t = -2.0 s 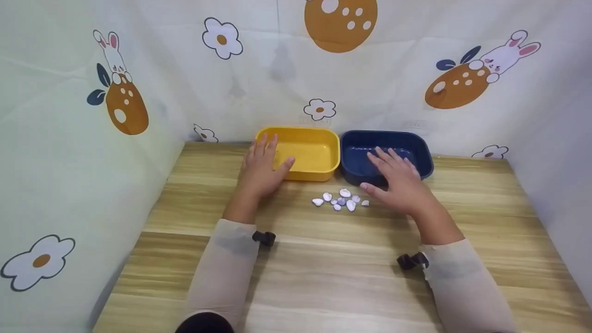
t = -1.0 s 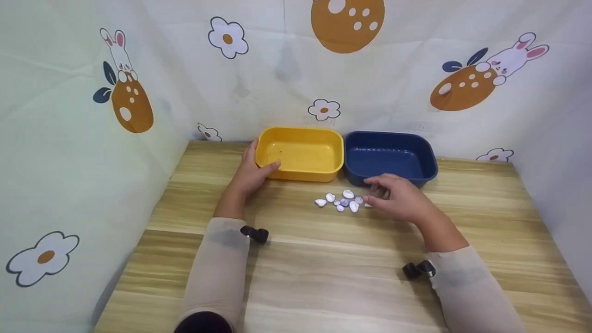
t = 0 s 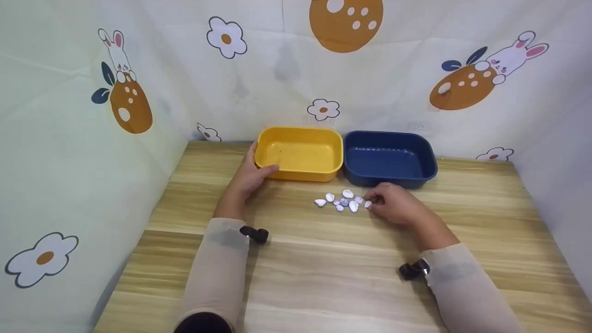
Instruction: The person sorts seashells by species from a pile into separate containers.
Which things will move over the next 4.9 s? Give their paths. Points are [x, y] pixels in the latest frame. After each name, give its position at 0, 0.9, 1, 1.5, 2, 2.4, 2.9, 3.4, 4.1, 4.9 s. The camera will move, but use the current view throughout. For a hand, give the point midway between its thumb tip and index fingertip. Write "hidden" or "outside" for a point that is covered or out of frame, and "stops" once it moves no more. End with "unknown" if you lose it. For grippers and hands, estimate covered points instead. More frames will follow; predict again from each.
small white seashell: [367, 203] [368, 200] [368, 199] [372, 189] [384, 168] [383, 162] hidden hidden hidden hidden
right hand: [364, 207] [364, 206] [364, 205] [368, 194] [380, 172] [378, 167] [381, 164] [368, 172] [354, 196] [350, 212]

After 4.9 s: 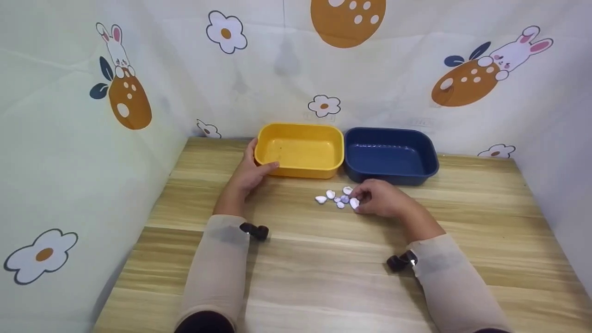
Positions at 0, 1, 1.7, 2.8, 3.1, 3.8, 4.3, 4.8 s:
large white teardrop seashell: [354, 203] [350, 195] [338, 167] [306, 163] hidden hidden hidden hidden
right hand: [350, 209] [347, 201] [333, 172] [302, 153] [309, 157] [347, 176] [358, 183] [354, 198]

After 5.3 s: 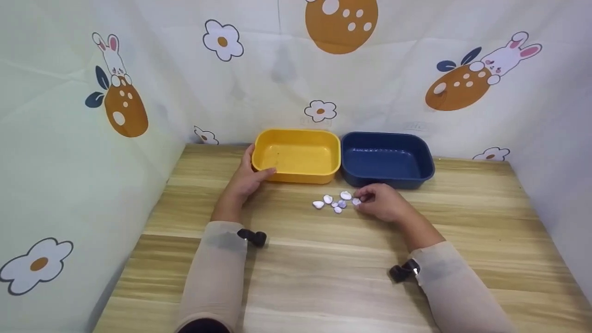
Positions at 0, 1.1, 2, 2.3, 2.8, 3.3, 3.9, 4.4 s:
round white seashell: [356, 202] [363, 192] [397, 166] [398, 163] [360, 169] stops
right hand: [352, 205] [359, 197] [391, 170] [393, 167] [389, 166] [371, 175] [346, 177] [341, 188]

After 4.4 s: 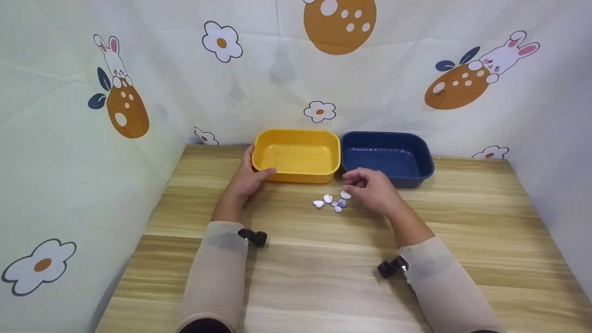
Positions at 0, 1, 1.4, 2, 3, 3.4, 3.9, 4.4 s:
large white oval seashell: [345, 194] [345, 196] [344, 197] [344, 197] [337, 184] [329, 167] [318, 155] [325, 167]
right hand: [341, 187] [341, 200] [342, 202] [341, 202] [333, 190] [325, 173] [314, 160] [318, 169]

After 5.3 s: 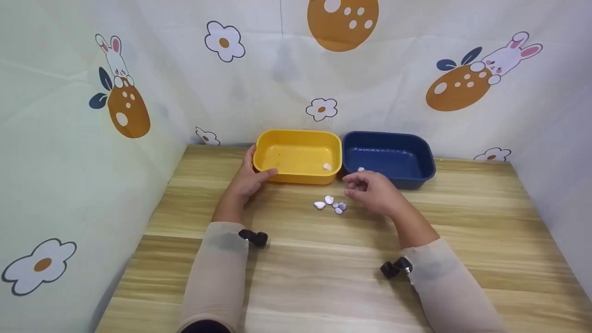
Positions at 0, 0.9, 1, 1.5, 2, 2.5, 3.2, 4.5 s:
round purplish seashell: [342, 206] [343, 206] [343, 206] [342, 205] [348, 192] [381, 166] hidden [388, 174]
right hand: [341, 190] [338, 209] [337, 210] [338, 210] [344, 197] [377, 170] [387, 161] [337, 199]

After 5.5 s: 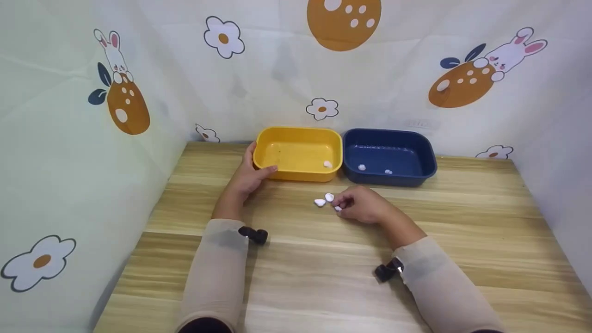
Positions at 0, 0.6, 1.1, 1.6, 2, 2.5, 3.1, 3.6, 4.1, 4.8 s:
small round white seashell: [338, 208] [339, 207] [347, 192] [360, 177] [378, 165] [373, 172] stops
right hand: [332, 213] [334, 212] [343, 198] [355, 181] [374, 169] [377, 165] [351, 179] [339, 191] [332, 204] [334, 210]

